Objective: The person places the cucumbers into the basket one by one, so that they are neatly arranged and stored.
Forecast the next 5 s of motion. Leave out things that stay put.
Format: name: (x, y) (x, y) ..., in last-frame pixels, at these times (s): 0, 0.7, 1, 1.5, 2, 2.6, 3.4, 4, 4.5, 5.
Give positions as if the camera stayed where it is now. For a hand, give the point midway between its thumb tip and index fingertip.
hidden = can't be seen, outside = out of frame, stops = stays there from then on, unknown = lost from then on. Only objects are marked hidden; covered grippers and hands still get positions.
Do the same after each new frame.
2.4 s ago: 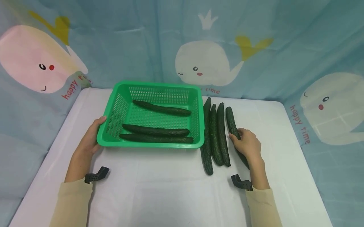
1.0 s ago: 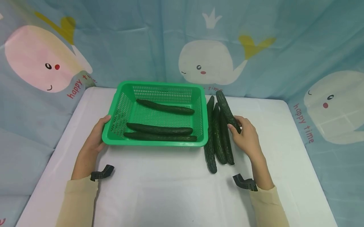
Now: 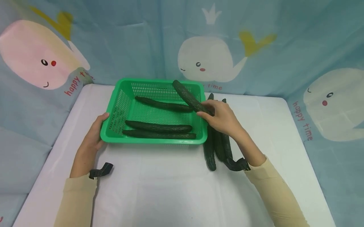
dark green cucumber: (195, 104) (168, 105) (163, 103) (159, 106) (161, 117) stops
right hand: (196, 110) (168, 106) (161, 104) (154, 107) (154, 106) (170, 110) (193, 108) (209, 113) (219, 119) (222, 122)

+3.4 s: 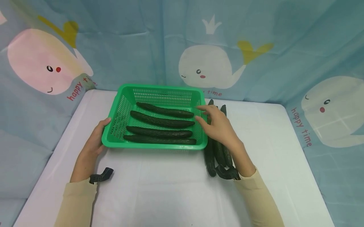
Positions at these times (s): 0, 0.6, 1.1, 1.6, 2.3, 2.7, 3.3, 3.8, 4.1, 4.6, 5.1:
dark green cucumber: (226, 145) (226, 145) (226, 145) (226, 145) (225, 135) (225, 135) (229, 137) (228, 137) (228, 138) (229, 138) (231, 139)
right hand: (193, 113) (210, 118) (219, 124) (222, 127) (222, 131) (223, 132) (226, 134) (223, 133) (225, 134) stops

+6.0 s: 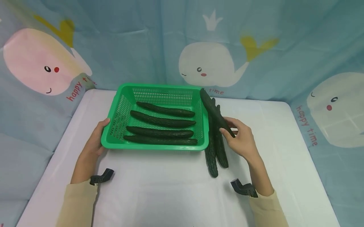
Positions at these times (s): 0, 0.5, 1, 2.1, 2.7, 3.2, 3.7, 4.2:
dark green cucumber: (222, 122) (200, 116) (172, 112) (163, 125) stops
right hand: (219, 124) (198, 117) (174, 113) (166, 114) (185, 111) (203, 114) (211, 119) (216, 124)

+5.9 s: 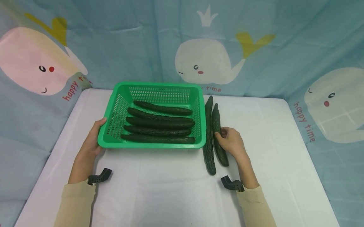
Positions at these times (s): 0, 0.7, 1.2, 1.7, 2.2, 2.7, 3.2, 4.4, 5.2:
dark green cucumber: (217, 135) (226, 138) (226, 139) (225, 138) (226, 138) (227, 137) (228, 127) (193, 103) (163, 98)
right hand: (216, 131) (225, 135) (223, 136) (222, 139) (224, 137) (225, 135) (226, 126) (191, 105) (164, 100)

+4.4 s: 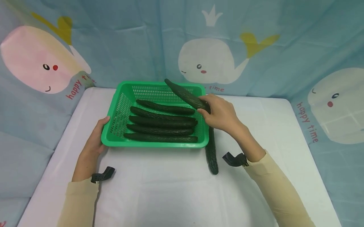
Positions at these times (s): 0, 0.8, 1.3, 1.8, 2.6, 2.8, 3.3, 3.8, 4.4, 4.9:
dark green cucumber: (196, 102) (166, 98) (167, 111) stops
right hand: (195, 104) (168, 99) (174, 89) (183, 93) (204, 99) (207, 102) (214, 113) (211, 125) (206, 131) (213, 130)

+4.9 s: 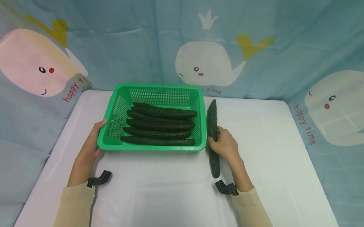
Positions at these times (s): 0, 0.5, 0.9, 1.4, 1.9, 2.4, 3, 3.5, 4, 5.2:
long dark green cucumber: (213, 138) (215, 138) (214, 138) (219, 139) (222, 135) (223, 125) (208, 115) (190, 110) (174, 107) (161, 124)
right hand: (211, 132) (214, 130) (210, 136) (217, 135) (219, 132) (219, 124) (204, 114) (189, 111) (170, 110) (173, 108)

